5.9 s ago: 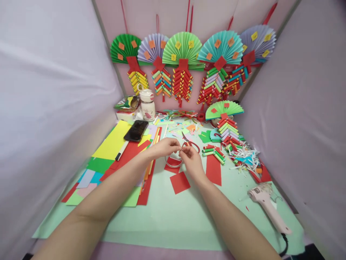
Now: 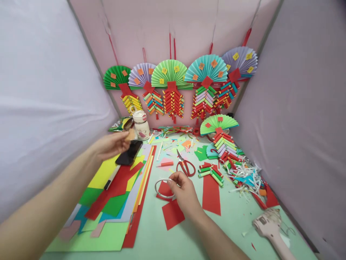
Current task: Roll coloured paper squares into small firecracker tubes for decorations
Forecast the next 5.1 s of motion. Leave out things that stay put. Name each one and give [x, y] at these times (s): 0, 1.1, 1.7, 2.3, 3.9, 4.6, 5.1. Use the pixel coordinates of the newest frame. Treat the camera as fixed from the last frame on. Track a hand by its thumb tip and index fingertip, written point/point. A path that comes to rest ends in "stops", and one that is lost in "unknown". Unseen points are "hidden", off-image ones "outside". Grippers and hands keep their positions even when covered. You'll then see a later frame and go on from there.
thin roll of double-sided tape: [166, 188] [166, 193] [164, 195] [163, 194] [164, 189] [169, 187] [177, 179]
black smartphone: [130, 153] [130, 153] [130, 155] [127, 149] [120, 124] stops
right hand: [170, 181]/[170, 181] [169, 184]/[170, 184] [167, 185]/[168, 185] [166, 186]/[166, 188] [168, 183]/[168, 184] [173, 177]/[176, 178] [182, 171]/[184, 172]

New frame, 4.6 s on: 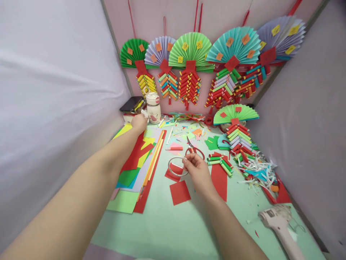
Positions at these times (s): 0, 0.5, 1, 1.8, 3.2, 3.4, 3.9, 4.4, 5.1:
thin roll of double-sided tape: [178, 167] [187, 160] [199, 165] [195, 166] [197, 166] [197, 166] [199, 166] [190, 171] [172, 168]
red paper square: [174, 172] [174, 172] [174, 172] [174, 172] [167, 154] [169, 153] [171, 161] stops
red paper square: [180, 193] [180, 193] [180, 193] [180, 193] [180, 193] [180, 193] [179, 179] [183, 194] [183, 194]
right hand: [184, 158]/[186, 160] [194, 154]/[195, 155] [206, 159]/[208, 160] [201, 161]/[203, 162] [203, 160]/[205, 162] [203, 160]/[205, 161] [205, 160]/[207, 160] [197, 166]/[198, 167] [190, 172]/[187, 169]

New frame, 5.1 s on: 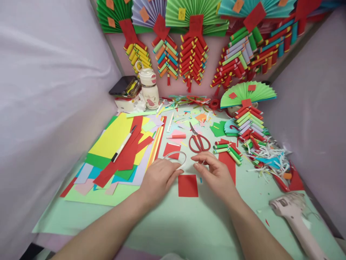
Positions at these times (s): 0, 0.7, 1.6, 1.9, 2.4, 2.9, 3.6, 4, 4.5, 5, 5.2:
thin roll of double-sided tape: [175, 160] hidden [164, 193] [164, 192] [164, 191] [164, 191] [165, 193] [160, 191] stops
left hand: [180, 170]/[180, 169] [182, 169]/[177, 173] [181, 173]/[176, 181] [182, 173]/[176, 181] [181, 174]/[176, 180] [179, 179]/[173, 185] [184, 178]/[174, 188] [176, 175]/[170, 178] [173, 176]/[172, 178] [170, 176]/[169, 178] [170, 176]/[170, 178]
right hand: [197, 164]/[193, 160] [198, 171]/[198, 176] [197, 175]/[197, 181] [197, 175]/[197, 181] [198, 176]/[198, 180] [206, 172]/[204, 173] [197, 188]/[189, 184] [196, 188]/[186, 177] [193, 190]/[182, 177] [197, 145]/[200, 141] [201, 145]/[204, 141]

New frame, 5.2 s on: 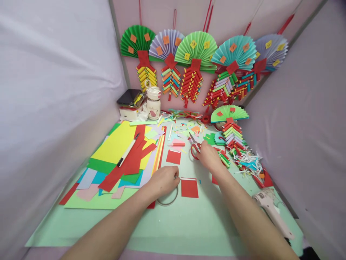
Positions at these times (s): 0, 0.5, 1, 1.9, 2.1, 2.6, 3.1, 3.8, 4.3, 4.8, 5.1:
red-handled scissors: [195, 146] [211, 188] [204, 204] [202, 202] [202, 201] [202, 201] [204, 199] [194, 155] [198, 159] stops
thin roll of double-sided tape: [167, 194] [168, 193] [168, 192] [169, 193] [170, 192] [170, 191] [163, 190] [171, 212] [169, 197] [170, 197] [177, 205]
red paper square: [189, 188] [189, 188] [189, 188] [189, 188] [189, 188] [189, 188] [189, 188] [189, 188] [190, 193] [193, 195] [192, 193]
left hand: [176, 178]/[175, 180] [178, 178]/[176, 180] [179, 178]/[177, 181] [180, 179]/[178, 182] [182, 178]/[179, 181] [181, 177]/[177, 180] [178, 177]/[174, 179] [190, 203]/[188, 203] [185, 181]/[182, 183] [185, 185]/[182, 186] [193, 194]/[189, 194]
right hand: [200, 151]/[202, 148] [215, 198]/[213, 185] [211, 216]/[204, 196] [204, 207]/[199, 194] [205, 208]/[200, 194] [205, 206]/[199, 195] [209, 205]/[201, 193] [197, 160]/[197, 155] [190, 197]/[186, 185] [197, 204]/[193, 195] [200, 199]/[195, 194]

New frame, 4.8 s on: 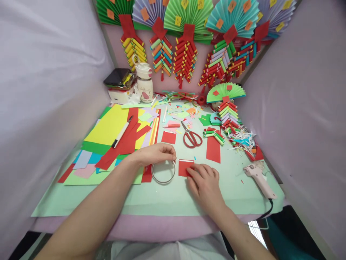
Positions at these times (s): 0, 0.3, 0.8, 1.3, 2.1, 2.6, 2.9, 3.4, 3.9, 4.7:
thin roll of double-sided tape: [163, 170] [170, 177] [172, 182] [166, 187] [166, 188] [166, 188] [166, 188] [164, 186] [161, 184] [161, 186]
left hand: [178, 159]/[176, 161] [185, 166]/[182, 167] [187, 167]/[184, 169] [182, 170]/[173, 175] [178, 170]/[174, 175] [178, 170]/[175, 175] [178, 169]/[175, 174] [177, 168]/[171, 173] [174, 170]/[171, 173] [171, 171]/[170, 174]
right hand: [190, 176]/[186, 169] [193, 171]/[188, 168] [193, 169]/[193, 175] [194, 172]/[194, 176] [194, 173]/[195, 177] [195, 173]/[198, 177] [196, 177]/[192, 175] [192, 186]/[184, 176] [190, 185]/[180, 173] [194, 139]/[196, 138]

